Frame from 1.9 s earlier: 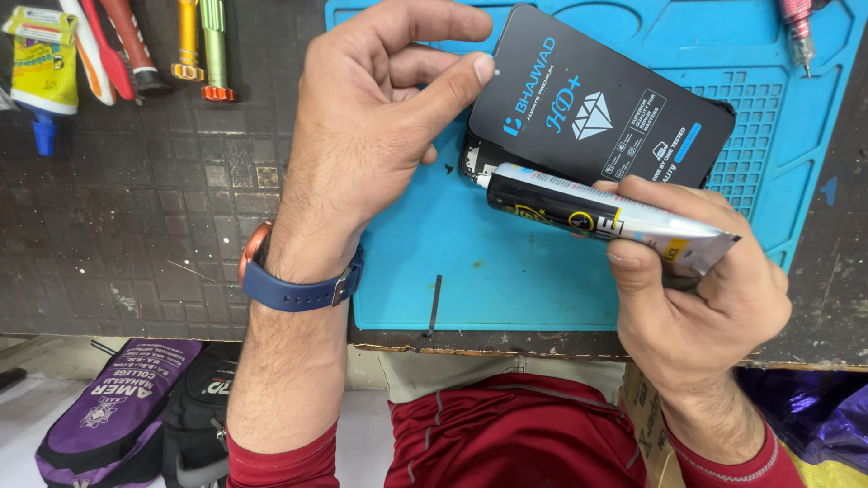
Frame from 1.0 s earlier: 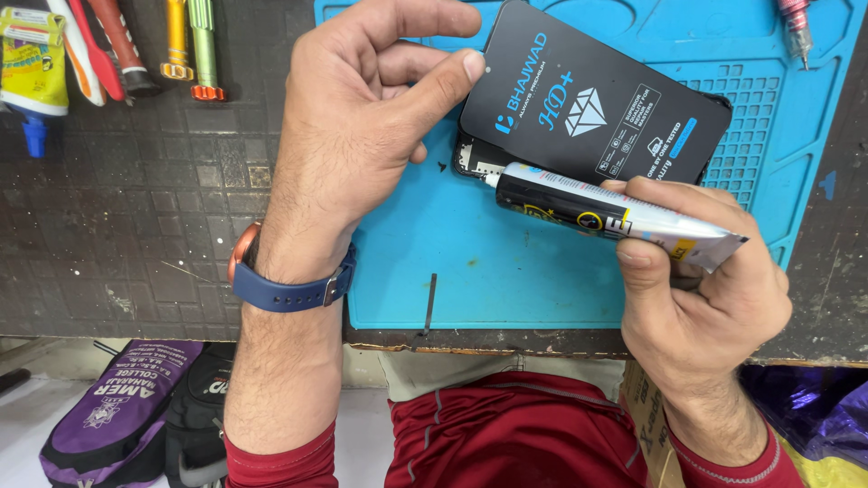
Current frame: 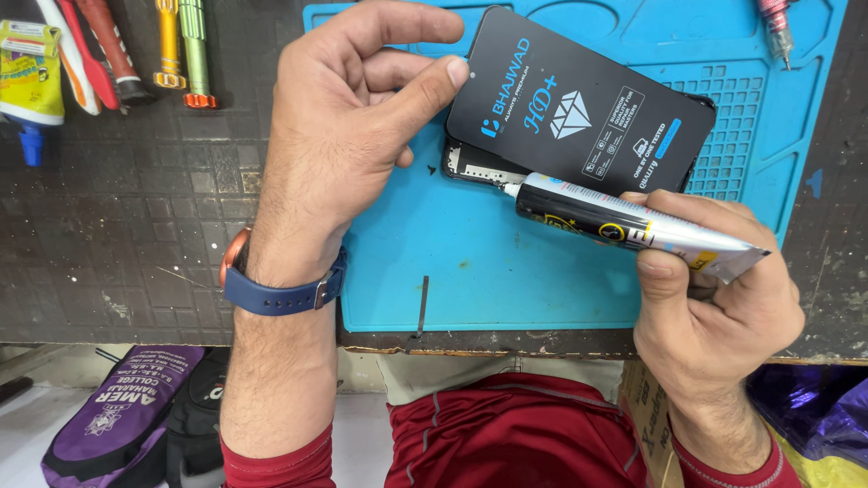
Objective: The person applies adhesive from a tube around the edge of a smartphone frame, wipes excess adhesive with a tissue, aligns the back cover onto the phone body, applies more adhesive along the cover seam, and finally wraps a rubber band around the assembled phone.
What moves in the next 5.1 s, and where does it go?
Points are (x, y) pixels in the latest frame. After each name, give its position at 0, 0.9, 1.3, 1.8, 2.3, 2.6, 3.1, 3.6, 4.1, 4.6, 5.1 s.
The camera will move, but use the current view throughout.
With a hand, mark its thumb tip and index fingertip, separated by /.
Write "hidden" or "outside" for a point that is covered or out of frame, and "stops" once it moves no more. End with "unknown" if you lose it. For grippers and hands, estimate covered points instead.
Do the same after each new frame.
black and silver glue tube: (635, 225) (650, 254) (660, 261) (660, 268) (678, 279) (691, 286) (716, 290) (733, 293) (750, 296) (762, 303) (772, 306)
black BHAJWAD HD+ phone panel: (578, 111) (578, 120) (580, 124) (574, 125) (581, 130) (587, 134) (589, 134) (592, 133) stops
left hand: (460, 70)/(452, 28) (472, 76)/(468, 36) (469, 83)/(470, 74) (461, 83)/(463, 80) (465, 88)/(466, 81) (470, 90)/(471, 84) (474, 93)/(471, 84) (476, 92)/(476, 85) stops
right hand: (645, 246)/(671, 211) (648, 272)/(692, 242) (665, 291)/(707, 254) (666, 298)/(708, 263) (686, 315)/(728, 277) (699, 323)/(741, 288) (722, 330)/(762, 287) (737, 337)/(775, 296) (747, 341)/(794, 305) (756, 345)/(802, 313) (767, 355)/(812, 315)

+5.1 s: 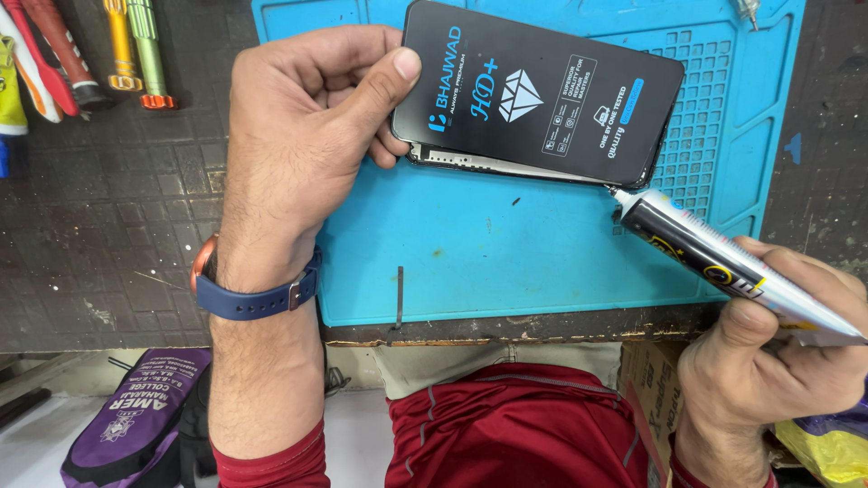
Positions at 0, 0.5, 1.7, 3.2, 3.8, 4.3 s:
black and silver glue tube: (735, 267) (750, 269) (774, 267) (606, 104) (596, 103) (588, 103)
smartphone body with blue-grey frame: (536, 130) (536, 130) (536, 130) (528, 114) (533, 104) (529, 103)
black BHAJWAD HD+ phone panel: (537, 94) (540, 94) (544, 93) (506, 93) (503, 91) (498, 91)
left hand: (411, 59)/(414, 53) (412, 59)/(418, 51) (418, 58)/(424, 49) (386, 64)/(396, 65) (371, 61)/(360, 49) (352, 51)/(343, 38)
right hand: (729, 318)/(777, 274) (743, 324)/(783, 274) (710, 326)/(789, 270) (555, 179)/(575, 23) (556, 173)/(566, 25) (554, 179)/(560, 27)

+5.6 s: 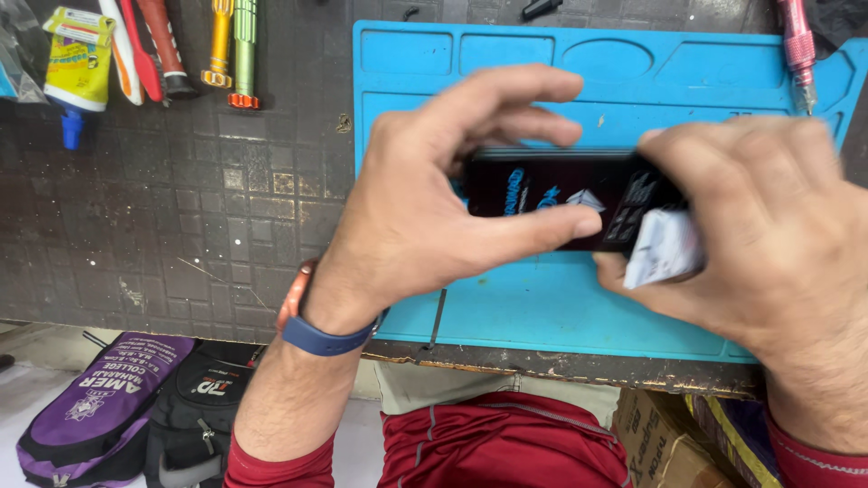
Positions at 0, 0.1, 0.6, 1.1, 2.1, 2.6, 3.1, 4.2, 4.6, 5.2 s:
black and silver glue tube: (665, 248) (646, 268) outside (857, 134) stops
smartphone body with blue-grey frame: (580, 201) (580, 208) (678, 141) (812, 179) (816, 356) (795, 342) (778, 427) (734, 365) (718, 344) (627, 271)
black BHAJWAD HD+ phone panel: (578, 206) (578, 215) (686, 157) (803, 216) hidden hidden hidden hidden (722, 375) (634, 286)
left hand: (579, 227)/(564, 96) (581, 237)/(572, 120) (613, 189)/(604, 146) (667, 229)/(649, 184) (807, 423)/(762, 333) (804, 419)/(762, 341) outside/(740, 411) (641, 377)/(702, 366) (824, 467)/(699, 244) (761, 330)/(739, 295)
right hand: (620, 227)/(658, 134) (608, 233)/(633, 148) (778, 156)/(833, 107) outside outside/(865, 316) (768, 320)/(809, 305) (725, 366)/(836, 380) (726, 354)/(831, 336) (761, 418)/(825, 412) (662, 373)/(724, 389)

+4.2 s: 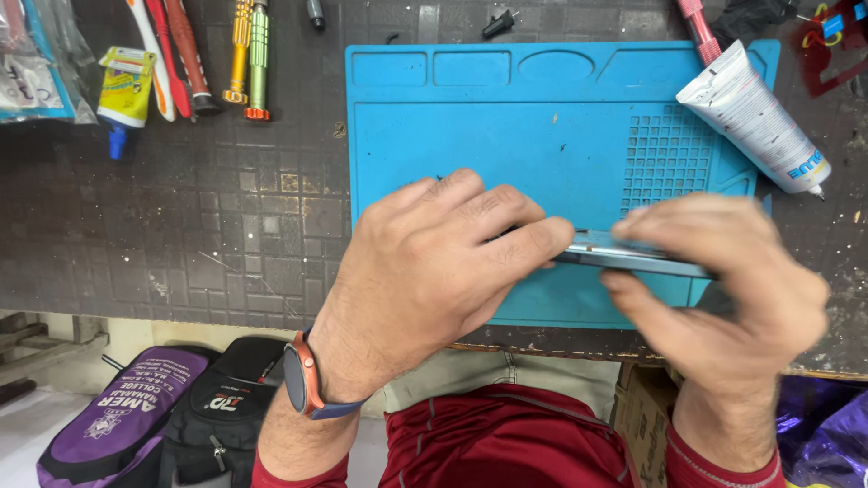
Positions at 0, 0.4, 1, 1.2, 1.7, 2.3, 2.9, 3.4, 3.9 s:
smartphone body with blue-grey frame: (610, 253) (582, 222) (540, 195) (546, 148) (539, 134) (537, 148) (534, 147) (573, 152) (556, 152)
black BHAJWAD HD+ phone panel: hidden (571, 233) (537, 202) (546, 154) (539, 138) (536, 152) (533, 152) (566, 161) hidden
left hand: (531, 254)/(559, 229) (577, 233)/(512, 120) (597, 203)/(591, 188) (598, 163)/(588, 136) (576, 134)/(579, 101) (586, 159)/(583, 116) (583, 163)/(571, 116) (583, 157)/(534, 69) (541, 163)/(549, 130)
right hand: (613, 253)/(666, 219) (627, 287)/(672, 279) (575, 281)/(619, 286) (612, 256)/(615, 229) (682, 161)/(708, 116) (604, 192)/(605, 168) (599, 194)/(606, 170) (651, 191)/(644, 141) (615, 197)/(597, 142)

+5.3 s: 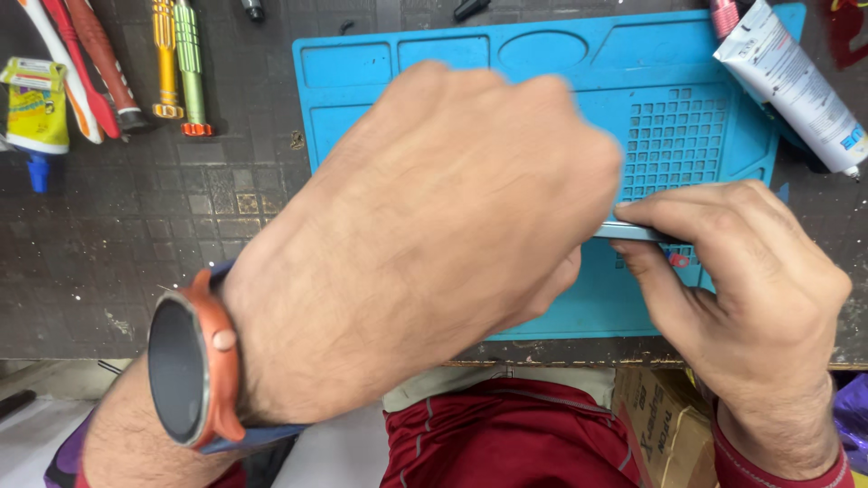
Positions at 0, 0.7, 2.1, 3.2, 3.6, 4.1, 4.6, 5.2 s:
black and silver glue tube: (792, 88) (792, 88) (799, 82) (655, 371) (655, 368) (662, 371) (659, 367) (658, 365)
smartphone body with blue-grey frame: (617, 230) (654, 230) (664, 217) (656, 210) (654, 213) (655, 214) (649, 214) (642, 210)
left hand: (546, 236)/(519, 222) (585, 220)/(575, 196) (577, 242)/(563, 235) (574, 240)/(569, 223) (573, 240)/(564, 230) (574, 240)/(565, 226) (576, 236)/(562, 226) (567, 240)/(576, 209)
right hand: (643, 247)/(659, 221) (644, 238)/(666, 207) (775, 148)/(843, 99) (598, 345)/(694, 356) (597, 336)/(697, 353) (601, 348)/(708, 361) (595, 349)/(698, 356) (589, 341)/(694, 332)

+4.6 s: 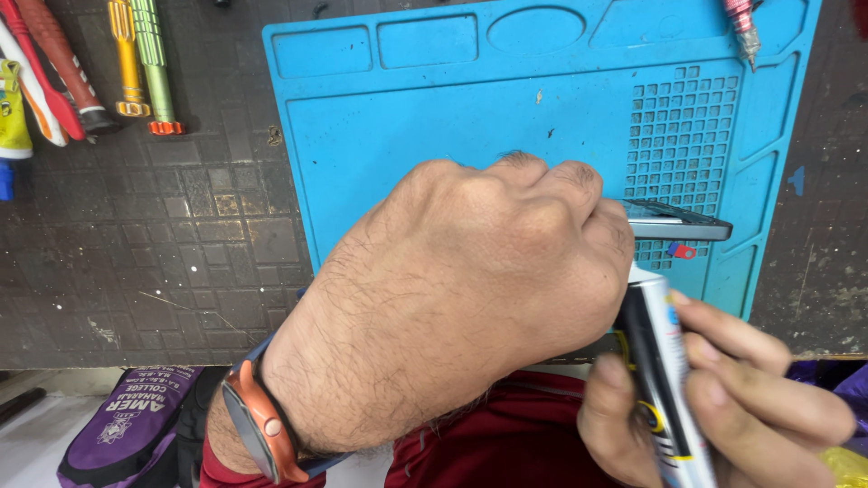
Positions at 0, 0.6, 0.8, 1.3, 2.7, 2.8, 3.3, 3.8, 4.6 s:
black and silver glue tube: (665, 380) (661, 380) (651, 382) (687, 380) (714, 352) (700, 363) (703, 385) (691, 376) (676, 398)
smartphone body with blue-grey frame: (654, 225) (646, 220) (639, 223) (639, 220) (621, 227) (618, 235) (573, 246) (537, 238) (523, 252)
left hand: (571, 249)/(555, 238) (561, 254)/(570, 219) (559, 260)/(577, 212) (550, 261)/(562, 225) (556, 261)/(595, 217) (551, 265)/(592, 228) (525, 280)/(536, 223) (454, 260)/(438, 213) (462, 271)/(445, 237)
right hand: (595, 359)/(708, 374) (588, 353)/(705, 349) (578, 362)/(692, 355) (639, 354)/(744, 370) (643, 240)/(657, 233) (641, 246)/(650, 240) (637, 260)/(631, 248) (628, 261)/(631, 252) (615, 289)/(623, 268)

